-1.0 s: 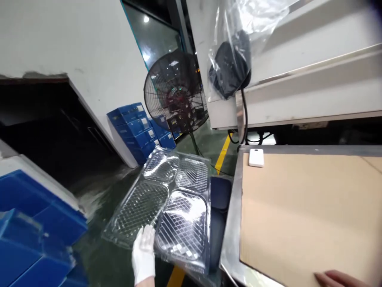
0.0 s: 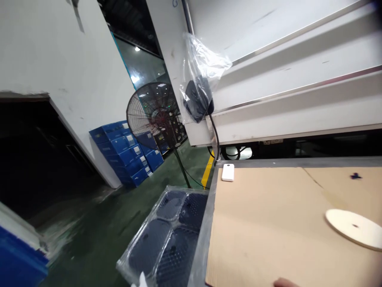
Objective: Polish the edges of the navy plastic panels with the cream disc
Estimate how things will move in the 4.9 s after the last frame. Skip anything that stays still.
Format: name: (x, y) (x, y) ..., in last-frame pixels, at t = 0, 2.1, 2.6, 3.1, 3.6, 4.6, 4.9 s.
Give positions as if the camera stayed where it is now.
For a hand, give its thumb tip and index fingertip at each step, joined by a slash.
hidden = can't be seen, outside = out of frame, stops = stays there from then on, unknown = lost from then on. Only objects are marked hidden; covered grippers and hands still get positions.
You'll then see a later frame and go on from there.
navy plastic panel with round hole: hidden hidden (356, 204) (326, 263) (302, 217) (296, 209) (299, 210)

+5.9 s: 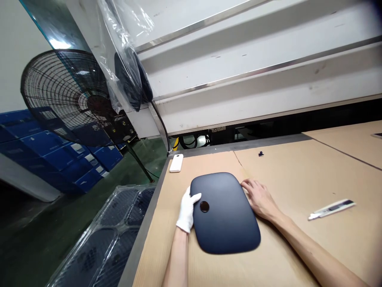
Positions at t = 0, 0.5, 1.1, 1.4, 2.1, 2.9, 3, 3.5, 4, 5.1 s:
navy plastic panel with round hole: (224, 213) (230, 217) (230, 221) (228, 222) (229, 221) (230, 219) (229, 218) (228, 219) (230, 216) (229, 220)
cream polishing disc: hidden (266, 206) (240, 214) (226, 218) (229, 218) (233, 219) (233, 219) (233, 219) (222, 235) (246, 226)
left hand: (200, 192)/(199, 184) (200, 194)/(198, 188) (201, 192)/(205, 186) (201, 191)/(205, 185) (200, 190)/(206, 186) (205, 188)/(204, 185) (202, 189)/(205, 187) (199, 190)/(205, 186) (201, 190)/(206, 185) (203, 190)/(208, 187)
right hand: (242, 192)/(238, 189) (257, 184)/(259, 191) (217, 188)/(222, 195) (217, 198)/(224, 205) (222, 205)/(220, 202) (204, 237)/(202, 244) (202, 240)/(201, 246) (237, 184)/(233, 179) (209, 217)/(215, 222) (233, 201)/(238, 206)

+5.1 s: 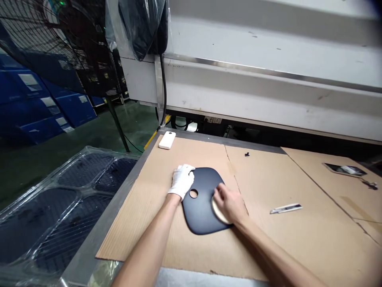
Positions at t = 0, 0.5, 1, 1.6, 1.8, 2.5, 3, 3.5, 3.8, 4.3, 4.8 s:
navy plastic panel with round hole: (208, 201) (208, 198) (211, 202) (221, 220) (223, 226) (220, 225) (223, 227) (223, 226) (223, 227) (224, 225) (223, 222)
cream polishing disc: (223, 208) (225, 199) (228, 202) (231, 201) (232, 201) (214, 184) (221, 194) (230, 205) (235, 212) (237, 206) (240, 201)
left hand: (190, 171)/(195, 168) (189, 170)/(194, 167) (197, 175)/(201, 173) (199, 176)/(205, 175) (200, 177)/(206, 174) (190, 167)/(193, 162) (206, 181)/(208, 182) (203, 179)/(207, 182) stops
right hand: (217, 185)/(219, 191) (249, 236)/(237, 229) (242, 221)/(236, 220) (220, 182)/(218, 184) (215, 177)/(213, 179) (198, 171)/(197, 173) (215, 180)/(212, 180) (221, 185)/(217, 185) (219, 190)/(216, 192) (224, 192)/(221, 194) (231, 197)/(228, 200)

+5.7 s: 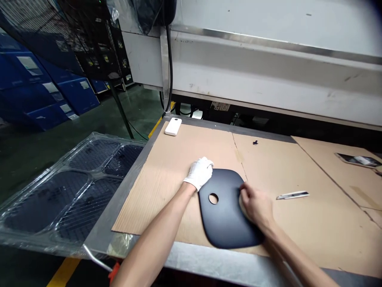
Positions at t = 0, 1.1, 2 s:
cream polishing disc: (248, 205) (237, 179) (237, 207)
right hand: (238, 200)/(235, 204) (229, 172)/(225, 172) (226, 182)/(223, 183)

